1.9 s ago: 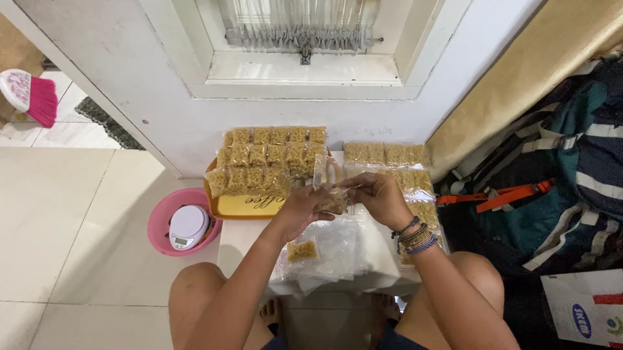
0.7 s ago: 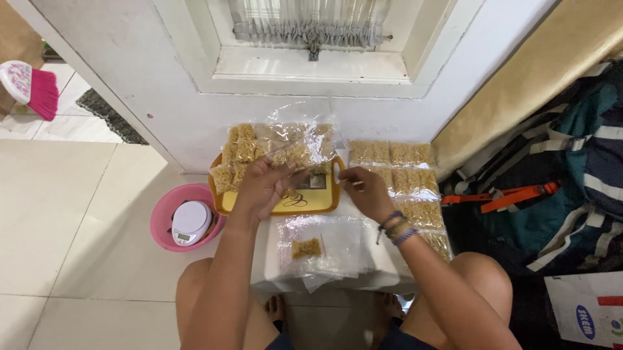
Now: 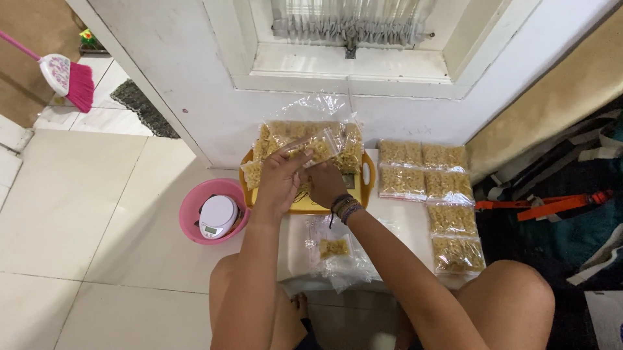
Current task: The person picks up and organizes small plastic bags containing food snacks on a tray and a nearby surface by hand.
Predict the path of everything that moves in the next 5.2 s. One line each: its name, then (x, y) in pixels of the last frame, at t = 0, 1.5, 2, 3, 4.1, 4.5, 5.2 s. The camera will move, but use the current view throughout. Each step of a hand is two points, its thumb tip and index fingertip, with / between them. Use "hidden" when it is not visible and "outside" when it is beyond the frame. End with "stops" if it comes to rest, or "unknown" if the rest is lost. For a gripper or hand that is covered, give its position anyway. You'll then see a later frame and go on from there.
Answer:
large clear zip bag of snacks: (311, 138) (350, 165) (351, 167) (357, 171) (361, 170) (364, 177) (368, 178)
small snack packet: hidden (398, 184) (408, 184) (412, 185) (405, 176) (398, 179) (397, 175)
left hand: (312, 152)/(306, 142) (351, 175)/(350, 159) (354, 182)/(353, 170) (365, 180)/(364, 167) (370, 185)/(371, 171) (365, 182)/(364, 180) (379, 195)/(374, 184)
right hand: (310, 180)/(313, 185) (392, 179)/(402, 180) (402, 184)/(407, 173) (408, 178)/(413, 180) (409, 179)/(415, 163) (412, 182)/(404, 165) (415, 181)/(413, 163)

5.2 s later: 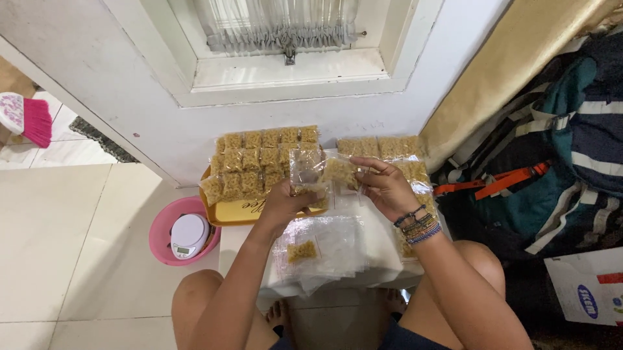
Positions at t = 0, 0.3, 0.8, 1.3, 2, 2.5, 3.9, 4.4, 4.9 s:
large clear zip bag of snacks: (311, 180) (316, 182) (325, 187) (327, 192) (327, 195) (316, 191) (260, 162) (258, 160) (280, 170)
small snack packet: (340, 173) (333, 175) (329, 180) (323, 185) (325, 186) (310, 180) hidden hidden hidden
small snack packet: hidden hidden hidden hidden hidden hidden hidden (317, 182) (348, 181)
left hand: (322, 195)/(319, 184) (321, 202)/(319, 189) (323, 209)/(327, 188) (328, 204)/(334, 187) (333, 179)/(328, 195) (317, 190)/(320, 185) (234, 150)/(248, 152) (241, 151)/(247, 152) (266, 158)/(271, 159)
right hand: (357, 177)/(353, 159) (352, 179)/(348, 166) (362, 168)/(342, 172) (372, 160)/(339, 182) (352, 193)/(338, 185) (354, 187)/(341, 176) (282, 203)/(284, 197) (314, 192)/(320, 176) (349, 178)/(352, 160)

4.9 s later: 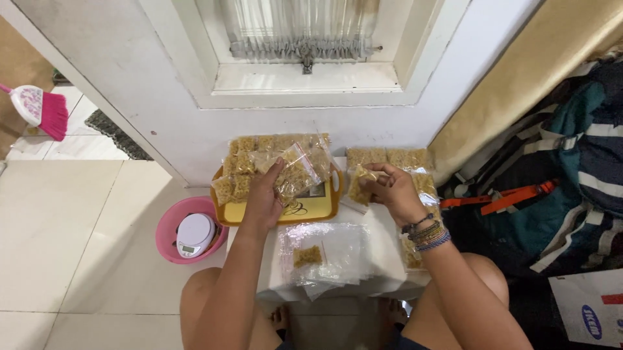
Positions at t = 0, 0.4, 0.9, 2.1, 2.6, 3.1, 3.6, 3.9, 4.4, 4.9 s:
large clear zip bag of snacks: (296, 172) (303, 179) (308, 177) (312, 180) (313, 181) (319, 187) (325, 192) (325, 194) (329, 195) (333, 198)
small snack packet: (361, 187) (366, 183) (373, 181) (374, 183) (373, 184) (370, 182) (363, 184) (361, 183) (349, 184) (339, 184)
left hand: (283, 160)/(287, 162) (295, 165)/(295, 172) (304, 166)/(295, 180) (310, 165)/(296, 181) (312, 166)/(297, 182) (323, 168)/(309, 182) (336, 166)/(320, 183) (326, 177)/(315, 190) (323, 178)/(325, 188) (323, 185)/(329, 190)
right hand: (362, 184)/(365, 167) (360, 187)/(366, 181) (368, 185)/(372, 178) (368, 171)/(369, 179) (377, 181)/(378, 182) (375, 180)/(379, 166) (373, 183)/(364, 170) (374, 186)/(363, 170) (373, 176)/(359, 173) (366, 190)/(352, 182)

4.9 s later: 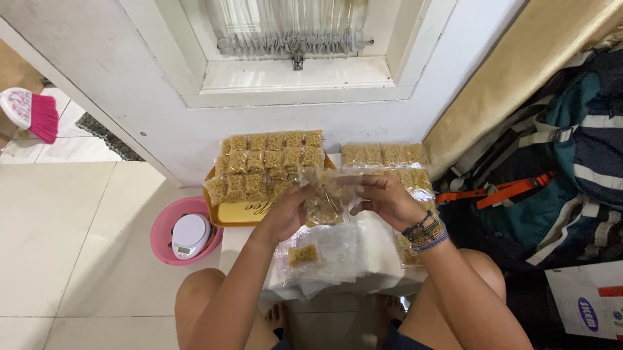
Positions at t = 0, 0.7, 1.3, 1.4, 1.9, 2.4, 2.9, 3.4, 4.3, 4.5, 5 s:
small snack packet: (328, 183) (323, 182) (321, 185) (321, 185) (314, 180) hidden hidden hidden hidden hidden hidden
left hand: (313, 184)/(319, 189) (321, 192)/(323, 188) (328, 196)/(329, 189) (323, 194)/(324, 190) (313, 185)/(316, 183) (323, 189)/(322, 185) stops
right hand: (356, 188)/(341, 180) (352, 193)/(343, 181) (349, 200)/(337, 184) (349, 202)/(335, 184) (362, 179)/(354, 176) (348, 193)/(349, 185) (349, 191)/(349, 177) (344, 192)/(349, 186) (344, 189)/(344, 188) (346, 185)/(346, 189) (349, 190)/(348, 186)

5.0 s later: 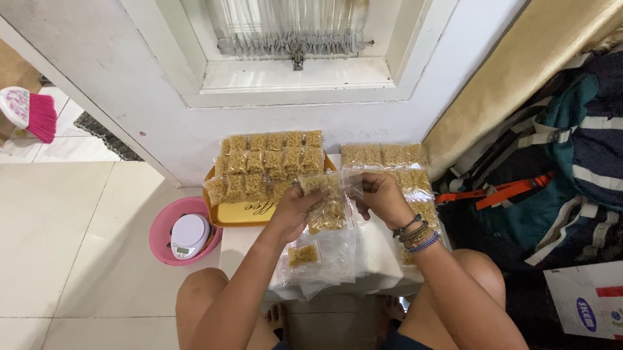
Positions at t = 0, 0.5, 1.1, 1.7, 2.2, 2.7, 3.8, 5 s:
large clear zip bag of snacks: (325, 201) (324, 199) (324, 196) (325, 188) (332, 188) (332, 190) (337, 206) (337, 205)
left hand: (322, 192)/(322, 188) (326, 192)/(324, 185) (320, 189)/(319, 183) (324, 181)/(322, 178) (328, 186)/(330, 180) (344, 202)/(337, 185) (331, 190)/(326, 189) (320, 187)/(320, 180)
right hand: (349, 191)/(348, 187) (349, 190)/(349, 183) (348, 192)/(349, 175) (338, 179)/(335, 173) (348, 176)/(345, 169) (349, 176)/(348, 173) (340, 186)/(339, 181) (362, 187)/(353, 178)

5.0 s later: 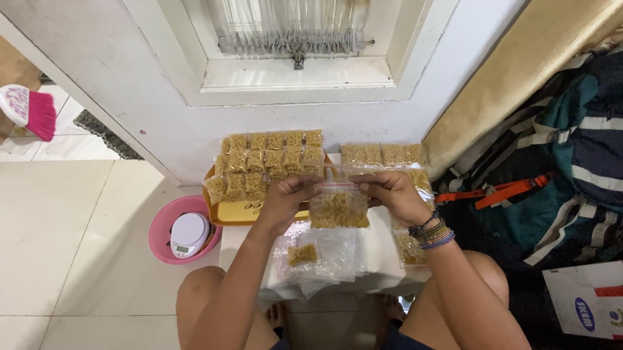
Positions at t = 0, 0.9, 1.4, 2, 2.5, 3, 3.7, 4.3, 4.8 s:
large clear zip bag of snacks: (338, 204) (341, 207) (340, 208) (339, 205) (346, 185) (352, 177) (345, 192) (343, 200) (342, 197)
left hand: (321, 186)/(321, 178) (307, 187)/(312, 181) (304, 189)/(310, 186) (315, 192)/(309, 183) (333, 209)/(350, 199) (330, 197)/(312, 160) (340, 204)/(333, 196) (344, 206)/(336, 195) (333, 198)/(330, 197)
right hand: (362, 186)/(353, 177) (373, 186)/(359, 182) (376, 187)/(368, 190) (362, 186)/(363, 194) (356, 170)/(348, 192) (367, 181)/(369, 182) (354, 202)/(366, 202) (349, 196)/(362, 201) (355, 197)/(373, 198)

